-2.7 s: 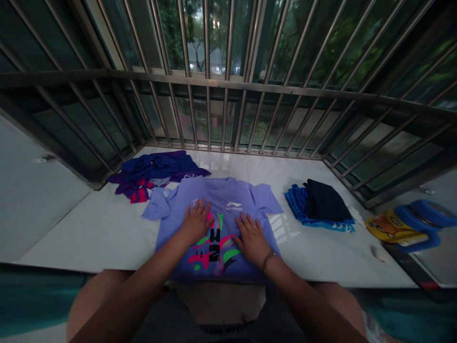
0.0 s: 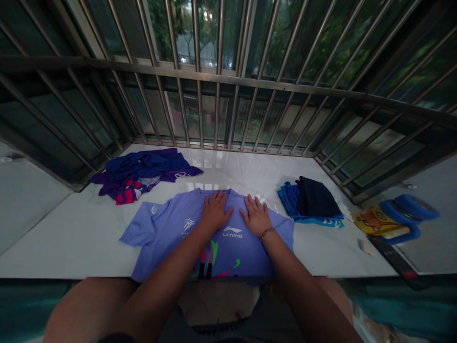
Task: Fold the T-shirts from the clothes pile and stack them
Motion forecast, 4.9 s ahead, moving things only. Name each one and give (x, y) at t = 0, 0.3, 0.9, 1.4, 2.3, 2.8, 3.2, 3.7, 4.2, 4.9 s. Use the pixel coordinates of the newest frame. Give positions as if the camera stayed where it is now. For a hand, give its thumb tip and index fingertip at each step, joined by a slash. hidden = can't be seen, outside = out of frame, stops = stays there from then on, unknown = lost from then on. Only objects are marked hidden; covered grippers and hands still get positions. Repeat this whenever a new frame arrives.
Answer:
left hand: (232, 208)/(228, 195) (231, 209)/(230, 195) (234, 191)/(233, 191) (233, 191)/(234, 186) (233, 191)/(234, 190) (231, 189)/(232, 189) (234, 192)/(235, 192) (239, 196)/(238, 198) (239, 197)/(237, 197) (247, 212)/(246, 199)
right hand: (241, 210)/(244, 198) (232, 208)/(234, 195) (248, 199)/(247, 195) (252, 197)/(254, 199) (244, 196)/(246, 198) (270, 217)/(275, 223) (293, 217)/(292, 224) (290, 227)/(296, 222) (296, 225)/(298, 220) (265, 223)/(269, 211)

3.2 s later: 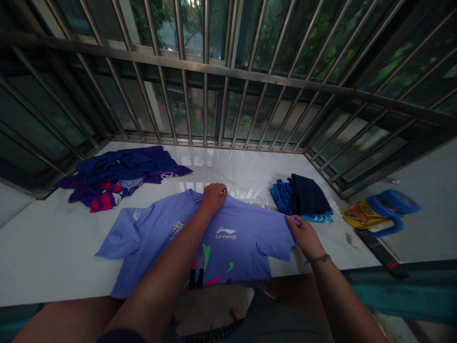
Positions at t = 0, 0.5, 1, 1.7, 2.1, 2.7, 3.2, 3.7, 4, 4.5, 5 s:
left hand: (225, 192)/(226, 192) (230, 196)/(229, 197) (230, 196)/(229, 197) (239, 212)/(238, 198) (185, 204)/(188, 191) (115, 217)/(112, 219) (123, 231)/(126, 219) (158, 217)/(156, 203) (181, 214)/(177, 199) (179, 205)/(178, 194) (196, 205)/(193, 190)
right hand: (285, 215)/(284, 222) (282, 225)/(288, 219) (288, 222)/(290, 218) (257, 222)/(262, 210) (199, 210)/(199, 196) (178, 209)/(184, 193) (178, 209)/(184, 193) (179, 208)/(184, 192) (229, 207)/(234, 193) (240, 212)/(246, 200) (257, 215)/(259, 204)

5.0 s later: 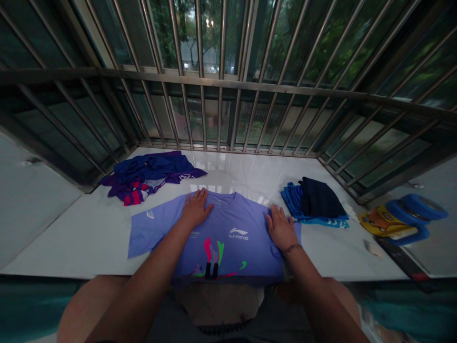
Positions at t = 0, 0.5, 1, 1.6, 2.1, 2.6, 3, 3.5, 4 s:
left hand: (210, 204)/(208, 191) (237, 195)/(238, 191) (232, 198)/(235, 197) (238, 195)/(232, 198) (236, 191)/(231, 199) (239, 200)/(237, 201) (236, 199)/(234, 200) (234, 200)/(240, 196) (236, 199)/(238, 199)
right hand: (267, 216)/(270, 206) (274, 219)/(275, 209) (281, 217)/(282, 216) (281, 217)/(283, 218) (281, 217)/(282, 218) (281, 217)/(282, 218) (271, 206)/(272, 206) (244, 199)/(244, 194) (253, 197)/(253, 194)

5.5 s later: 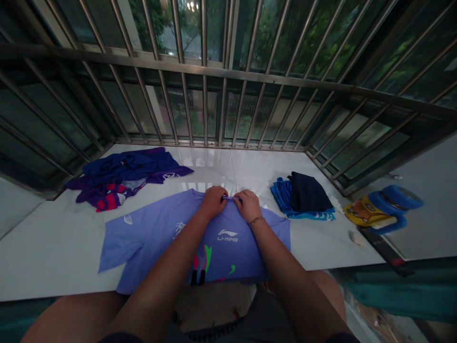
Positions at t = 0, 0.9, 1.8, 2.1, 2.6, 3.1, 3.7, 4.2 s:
left hand: (223, 199)/(227, 197) (228, 197)/(232, 194) (231, 204)/(235, 195) (228, 201)/(232, 190) (223, 199)/(230, 194) (221, 198)/(230, 190) (227, 200)/(230, 195) (227, 200)/(229, 195)
right hand: (234, 198)/(234, 197) (237, 196)/(237, 197) (285, 230)/(290, 233) (288, 216)/(288, 217) (253, 237)/(249, 231) (235, 276)/(227, 273) (264, 255)/(259, 249) (272, 252)/(266, 246)

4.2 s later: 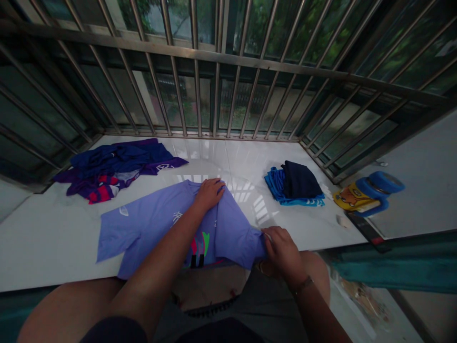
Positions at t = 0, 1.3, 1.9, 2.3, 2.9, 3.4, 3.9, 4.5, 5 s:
lavender printed T-shirt: (201, 234) (198, 238) (199, 238) (198, 238) (199, 236) (202, 228) (206, 224) (205, 224) (212, 219)
left hand: (222, 189)/(224, 184) (235, 237)/(234, 239) (245, 259)/(242, 258) (249, 278)/(248, 270) (228, 240)/(234, 223) (213, 197)/(208, 183) (215, 191)/(210, 179) (202, 175)/(200, 174) (205, 165)/(204, 164)
right hand: (265, 236)/(260, 231) (263, 237)/(261, 236) (263, 231)/(259, 229) (257, 235)/(253, 223) (233, 226)/(228, 207) (217, 206)/(217, 192) (241, 191)/(244, 191) (251, 214)/(255, 218) (253, 198)/(255, 200)

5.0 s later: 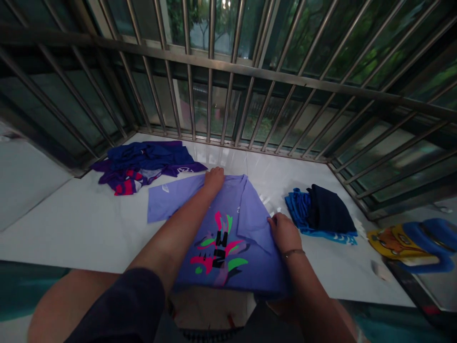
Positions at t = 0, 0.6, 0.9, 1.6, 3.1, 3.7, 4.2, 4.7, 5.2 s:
left hand: (224, 175)/(222, 173) (161, 194)/(157, 196) (170, 182)/(168, 183) (165, 216)/(176, 208) (169, 212)/(173, 212) (169, 213)/(175, 209) (168, 211)/(173, 211) (201, 218)/(211, 215) (217, 230)/(225, 214)
right hand: (270, 219)/(272, 221) (212, 200)/(211, 189) (207, 193)/(210, 183) (216, 191)/(213, 184) (217, 218)/(216, 219) (219, 226)/(221, 221) (225, 233)/(228, 229) (245, 251)/(244, 250) (236, 234)/(237, 237)

